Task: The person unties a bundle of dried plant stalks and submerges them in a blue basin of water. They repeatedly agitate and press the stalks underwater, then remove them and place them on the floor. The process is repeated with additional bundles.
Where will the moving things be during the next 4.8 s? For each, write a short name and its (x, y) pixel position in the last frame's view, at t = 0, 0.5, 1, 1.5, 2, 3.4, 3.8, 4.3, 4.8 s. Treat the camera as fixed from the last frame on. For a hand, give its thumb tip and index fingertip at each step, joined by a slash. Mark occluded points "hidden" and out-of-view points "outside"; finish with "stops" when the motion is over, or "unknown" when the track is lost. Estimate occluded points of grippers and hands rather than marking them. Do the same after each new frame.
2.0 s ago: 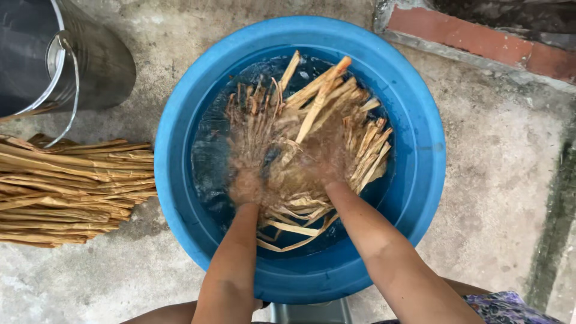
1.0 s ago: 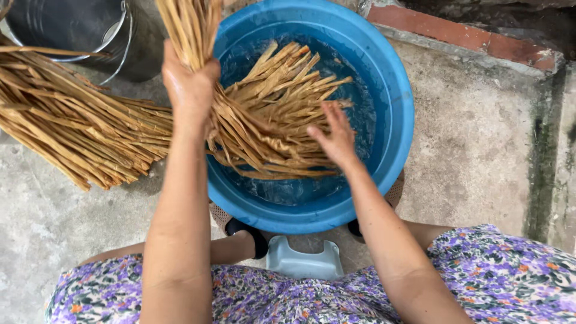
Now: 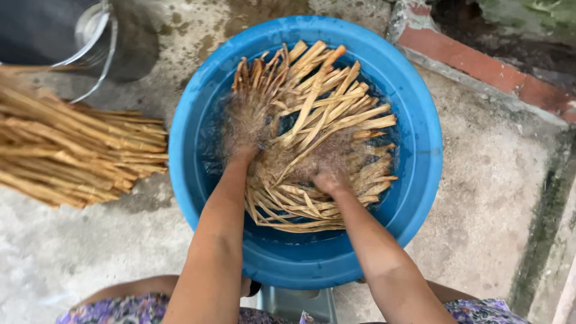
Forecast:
large loose bundle of dried stalks: (297, 148) (284, 137) (353, 131) (366, 139) (369, 141) (359, 145) (374, 170) (412, 182) (469, 217)
tied bundle of dried stalks: (63, 144) (63, 144) (63, 144) (63, 144) (37, 94) outside (11, 256) stops
steel bucket: (76, 36) (76, 36) (76, 36) (76, 36) (76, 36) (76, 36) (54, 37) (55, 40) (44, 94)
left hand: (257, 137)/(244, 128) (254, 103)/(228, 84) (406, 103)/(372, 52) (45, 20)/outside outside outside (66, 65)/(64, 62) (62, 102)/(47, 72) (4, 122)/outside
right hand: (307, 173)/(316, 151) (322, 154)/(329, 137) (312, 153)/(343, 113) (342, 145)/(357, 116) (346, 152)/(359, 124) (350, 147)/(363, 117) (364, 166)/(386, 134) (403, 183)/(439, 140) (573, 207)/(562, 204)

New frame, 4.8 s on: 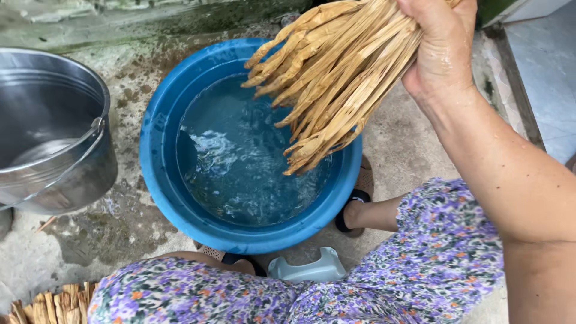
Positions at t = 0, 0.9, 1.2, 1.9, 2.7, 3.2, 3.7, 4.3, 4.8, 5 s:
large loose bundle of dried stalks: (369, 50) (485, 81) (476, 58) (430, 62) (298, 89) (83, 163) outside (115, 262) (134, 232) (127, 231)
steel bucket: (45, 126) outside (422, 91) (394, 74) stops
left hand: (14, 192)/outside (349, 37)/(360, 3) (354, 73)/(362, 66) (326, 87)/(321, 86) (313, 98)/(279, 42) unknown
right hand: outside (437, 109)/(441, 66) (420, 97)/(422, 69) (395, 84)/(396, 55) (281, 79)/(276, 52) (199, 75)/(195, 71) (283, 122)/(278, 120) (293, 150)/(289, 150) (286, 163)/(282, 162) (289, 167)/(285, 166)

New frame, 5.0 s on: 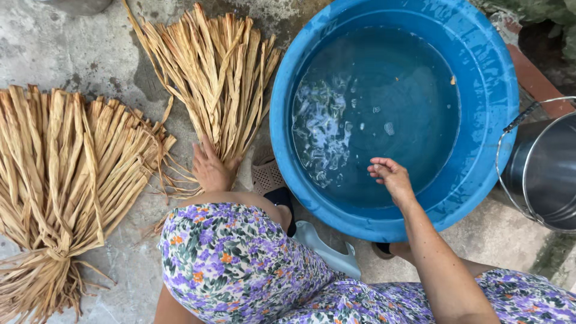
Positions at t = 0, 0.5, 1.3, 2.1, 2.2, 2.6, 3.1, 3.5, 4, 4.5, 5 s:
large loose bundle of dried stalks: (214, 112) (236, 93) stops
steel bucket: (545, 171) (545, 171) (545, 171) (531, 164) (533, 168) (561, 219) (569, 221) stops
small handful of dried stalks: hidden hidden (153, 48) (332, 94) (317, 95) (331, 90) (329, 100) (322, 96) (339, 99) (345, 90) (350, 78)
left hand: (237, 160)/(203, 136) (208, 140)/(200, 135) (186, 90)/(187, 76) (340, 89)/(342, 88) (330, 90)/(320, 85) (330, 75)/(341, 55) (360, 155)/(348, 157) (379, 147)/(372, 153) (356, 134)/(365, 136) (352, 127)/(363, 130) (351, 116)/(360, 131)
right hand: (376, 165)/(372, 161) (373, 163)/(369, 158) (374, 153)/(372, 147) (516, 199)/(500, 198) (505, 200)/(494, 193) (514, 228)/(502, 218) (428, 138)/(450, 126) (373, 144)/(373, 142) (355, 142)/(366, 133) (359, 138)/(360, 134) (353, 146)/(357, 133)

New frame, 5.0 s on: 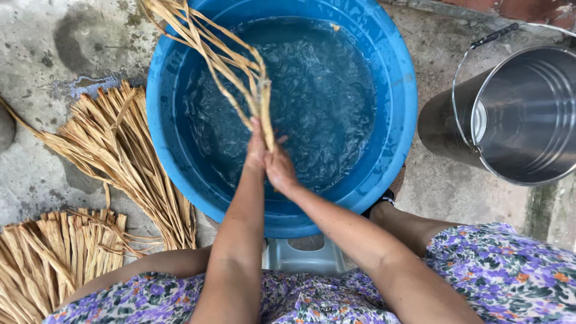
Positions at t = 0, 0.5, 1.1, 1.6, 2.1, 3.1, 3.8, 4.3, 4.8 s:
small handful of dried stalks: (241, 76) (250, 85) (262, 98) (269, 100) (292, 109) (262, 99) (213, 44) (290, 135) (260, 92)
left hand: (256, 114)/(281, 121) (296, 137)/(288, 147) (261, 116)/(279, 110) (272, 110)/(293, 112) (317, 141)/(316, 147) (261, 123)/(260, 123) (188, 95)/(193, 102) (266, 185)/(257, 181) (264, 154)/(261, 155)
right hand: (269, 143)/(270, 127) (289, 117)/(291, 114) (259, 127)/(273, 109) (277, 124)/(274, 110) (293, 121)/(293, 122) (287, 85)/(263, 89) (329, 70)/(288, 69) (345, 88)/(344, 72) (262, 100)/(255, 100)

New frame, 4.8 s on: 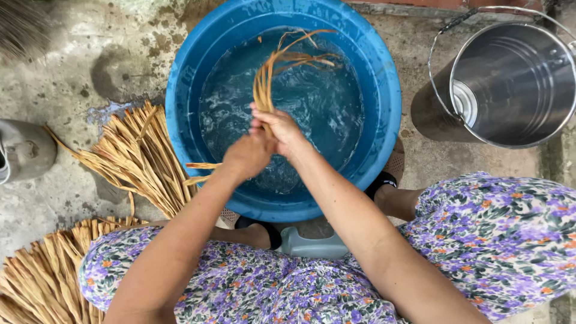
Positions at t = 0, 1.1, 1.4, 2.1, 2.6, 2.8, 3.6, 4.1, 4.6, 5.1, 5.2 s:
small handful of dried stalks: (263, 99) (250, 87) (239, 103) (257, 126) (254, 121) (258, 121) (259, 122) (265, 122) (259, 112) (272, 119) (288, 118)
left hand: (269, 147)/(267, 151) (260, 89)/(266, 92) (271, 121)/(257, 116) (291, 161)/(289, 169) (293, 151)/(288, 149) (302, 172)/(293, 159) (298, 168)/(298, 166) (299, 182)/(297, 176) (301, 158)/(300, 149) (308, 180)/(299, 187) (299, 185)/(290, 193)
right hand: (264, 102)/(258, 104) (296, 66)/(274, 54) (287, 130)/(289, 127) (293, 162)/(293, 159) (285, 154)/(285, 154) (287, 166)/(288, 166) (287, 168)/(291, 169) (281, 167)/(286, 167) (287, 142)/(286, 144) (285, 129)/(285, 133) (304, 110)/(303, 115)

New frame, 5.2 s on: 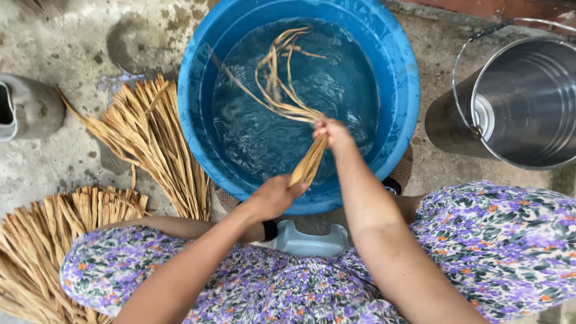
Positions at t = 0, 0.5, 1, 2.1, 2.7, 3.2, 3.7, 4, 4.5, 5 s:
small handful of dried stalks: (301, 112) (256, 73) (340, 137) (288, 70) (321, 116) (292, 76) (337, 111) (322, 103) (319, 91) (293, 89)
left hand: (305, 184)/(294, 190) (229, 138)/(229, 156) (289, 198)/(284, 197) (283, 162)/(279, 157) (290, 202)/(284, 201) (271, 143)/(270, 149) (287, 146)/(276, 143) (267, 153)/(262, 150) (302, 173)/(305, 164) (296, 105)/(296, 108)
right hand: (318, 106)/(317, 112) (313, 94)/(305, 102) (346, 94)/(338, 98) (292, 127)/(308, 122) (323, 103)/(322, 106) (278, 98)/(280, 101) (377, 83)/(355, 90) (290, 130)/(294, 135) (285, 151)/(285, 162) (297, 153)/(299, 151)

